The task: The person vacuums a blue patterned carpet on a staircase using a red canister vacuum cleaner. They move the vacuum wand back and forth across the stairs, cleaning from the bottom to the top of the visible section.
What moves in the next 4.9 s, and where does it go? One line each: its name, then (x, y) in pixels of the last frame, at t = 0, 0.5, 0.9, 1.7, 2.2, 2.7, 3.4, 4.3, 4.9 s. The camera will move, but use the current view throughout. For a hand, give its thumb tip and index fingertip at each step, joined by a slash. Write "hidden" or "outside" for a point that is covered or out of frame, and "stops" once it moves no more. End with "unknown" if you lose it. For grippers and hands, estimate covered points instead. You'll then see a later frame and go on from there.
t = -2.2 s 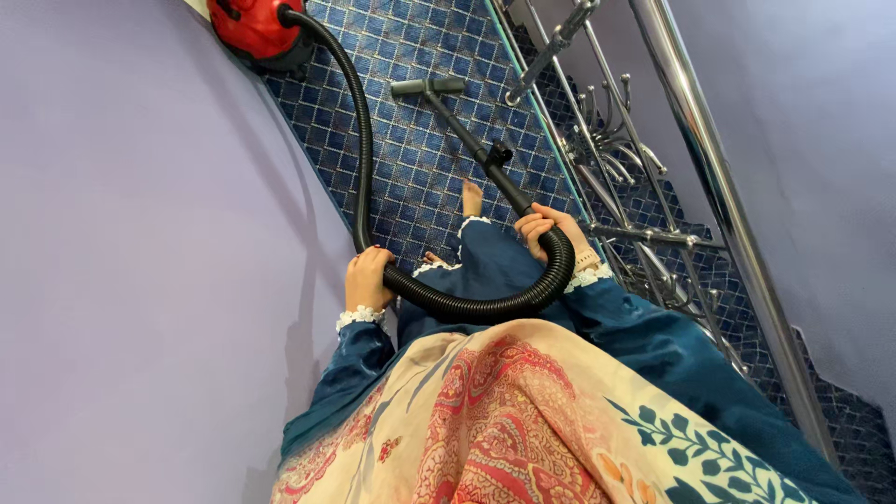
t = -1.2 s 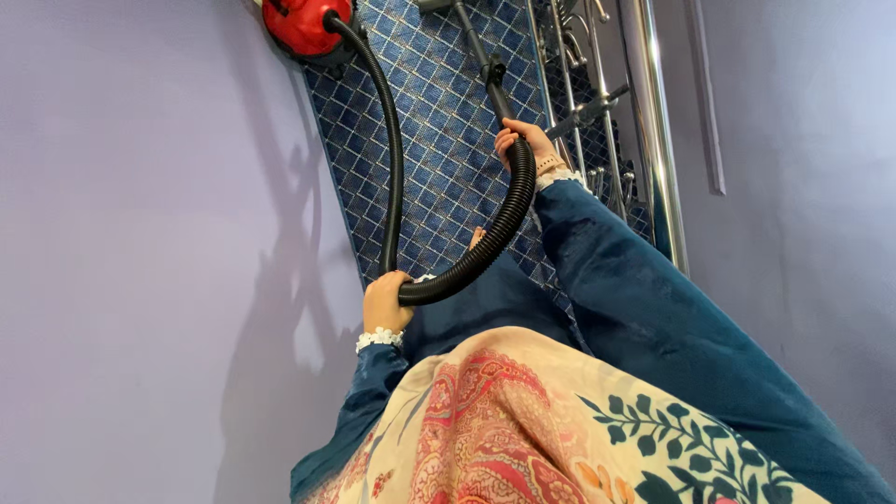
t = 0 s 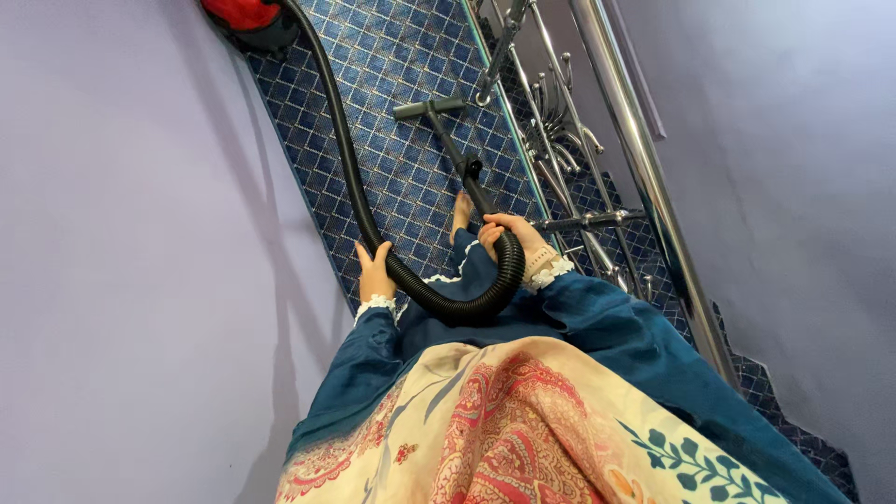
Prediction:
black vacuum hose and wand: (497, 227) (508, 209) (512, 214) (555, 201) (556, 155) (554, 217) (571, 243) (538, 186) (512, 115)
left hand: (390, 271)/(390, 244) (385, 271)/(389, 256) (358, 283)/(356, 280) (398, 283)/(365, 265) (431, 289)/(404, 280) (388, 276)/(365, 271) (405, 283)/(391, 276) (391, 257)/(384, 247) (384, 246)/(376, 233)
right hand: (490, 213)/(495, 223) (500, 199)/(502, 209) (502, 206)/(508, 214) (536, 184)/(546, 192) (539, 140)/(542, 147) (536, 201)/(543, 209) (554, 226)/(565, 235) (547, 167)/(539, 171) (513, 102)/(500, 106)

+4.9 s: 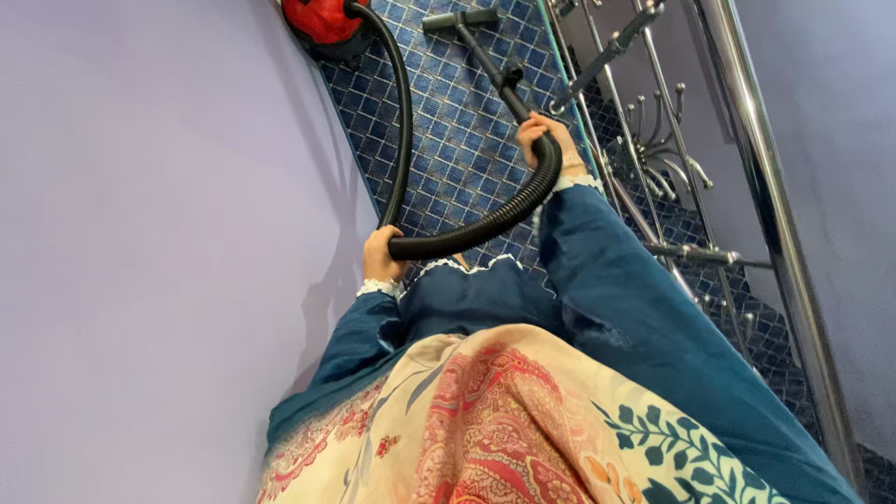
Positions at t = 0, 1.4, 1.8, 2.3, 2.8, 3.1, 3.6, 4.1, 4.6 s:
black vacuum hose and wand: (533, 130) (508, 196) (551, 159) (573, 158) (580, 155) (559, 107) (539, 104) (571, 177) (584, 193)
left hand: (405, 250)/(398, 237) (386, 261)/(391, 239) (408, 234)/(400, 207) (440, 246)/(423, 233) (467, 257)/(445, 257) (464, 258)/(448, 258) (454, 252)/(436, 254) (453, 277)/(439, 273) (456, 286)/(442, 281)
right hand: (535, 118)/(522, 122) (502, 181)/(504, 190) (543, 148)/(545, 158) (557, 151)/(564, 157) (560, 147)/(561, 151) (549, 97)/(539, 97) (533, 90)/(536, 101) (566, 162)/(572, 171) (574, 173)/(581, 182)

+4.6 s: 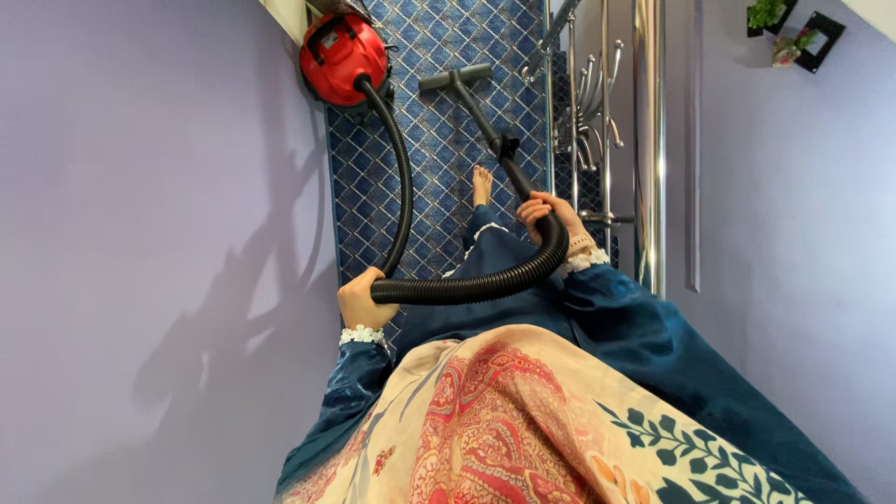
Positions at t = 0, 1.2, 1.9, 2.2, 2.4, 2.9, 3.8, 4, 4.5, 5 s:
black vacuum hose and wand: (538, 207) (512, 137) (561, 236) (551, 215) (542, 197) (510, 143) (555, 240) (568, 260) (548, 214) (497, 120)
left hand: (399, 288)/(385, 281) (392, 251)/(377, 247) (412, 286)/(398, 280) (408, 288)/(394, 282) (401, 280)/(388, 275) (386, 265)/(370, 269) (399, 277)/(387, 267) (409, 288)/(399, 275) (398, 273)/(387, 266) (367, 231)/(351, 228)
right hand: (533, 190)/(538, 199) (510, 129)/(511, 137) (558, 215)/(562, 228) (549, 196)/(552, 207) (539, 180)/(542, 191) (506, 137)/(507, 144) (551, 221)/(553, 232) (560, 242)/(565, 255) (541, 198)/(544, 209) (491, 115)/(498, 109)

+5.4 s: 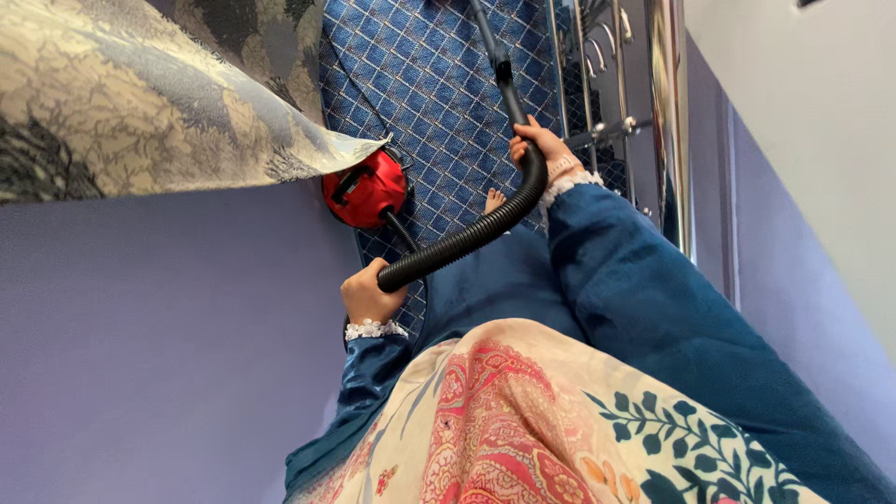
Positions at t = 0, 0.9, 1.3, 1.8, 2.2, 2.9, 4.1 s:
black vacuum hose and wand: (525, 136) (559, 243) (541, 197) (547, 227) (529, 163) (539, 206) (570, 225)
left hand: (407, 274)/(392, 274) (404, 303)/(391, 295) (408, 310)/(392, 306) (394, 324)/(380, 319) (411, 317)/(395, 315) (427, 327)/(410, 321) (441, 351)/(429, 345)
right hand: (517, 123)/(521, 112) (555, 215)/(556, 230) (531, 177)/(532, 183) (535, 211)/(537, 210) (515, 153)/(525, 131) (520, 189)/(516, 182) (555, 208)/(546, 189)

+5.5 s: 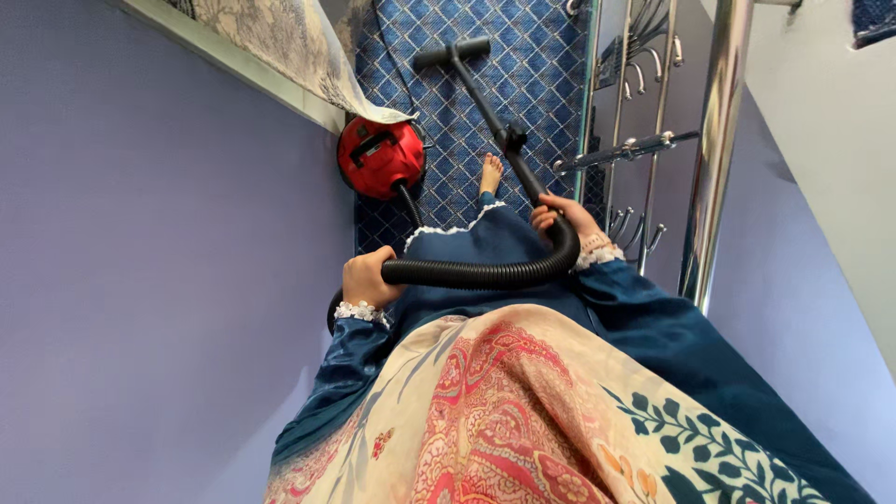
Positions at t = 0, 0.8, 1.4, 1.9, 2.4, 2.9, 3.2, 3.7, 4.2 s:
black vacuum hose and wand: (550, 211) (519, 181) (476, 82) (495, 105) (563, 204) (583, 234) (561, 195) (541, 139) (522, 95)
left hand: (408, 270)/(393, 266) (386, 257)/(373, 252) (362, 210)/(347, 208) (372, 215)/(356, 209) (420, 255)/(408, 246) (442, 276)/(432, 268) (424, 261)/(410, 255) (406, 233)/(392, 226) (411, 224)/(399, 223)
right hand: (541, 192)/(546, 206) (512, 168)/(507, 174) (469, 79)/(471, 75) (490, 102)/(491, 101) (558, 189)/(561, 202) (576, 215)/(579, 226) (554, 180)/(552, 191) (531, 134)/(535, 126) (509, 98)/(522, 87)

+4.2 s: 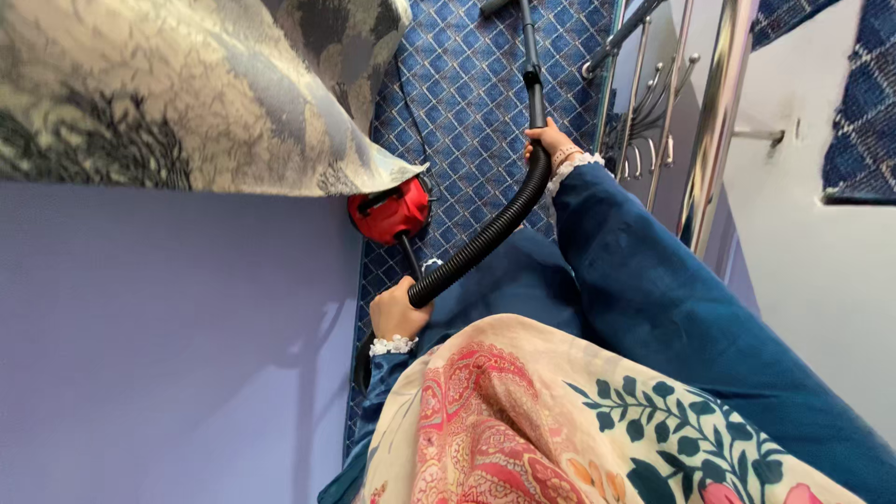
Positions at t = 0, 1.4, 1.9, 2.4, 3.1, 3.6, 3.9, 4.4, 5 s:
black vacuum hose and wand: (539, 139) (573, 227) (557, 205) (552, 230) (538, 207) (507, 124) (502, 112) (521, 165) (519, 204)
left hand: (429, 294)/(416, 294) (433, 311)/(418, 306) (423, 299)/(408, 294) (410, 309)/(402, 299) (400, 281)/(406, 266) (406, 267)/(400, 250) (418, 263)/(409, 256) (412, 272)/(403, 264) (398, 274)/(396, 257)
right hand: (524, 132)/(536, 117) (568, 211)/(556, 213) (550, 186)/(555, 197) (551, 203)/(554, 215) (532, 189)/(535, 199) (502, 119)/(503, 127) (494, 112)/(495, 116) (519, 157)/(520, 166) (513, 192)/(515, 200)

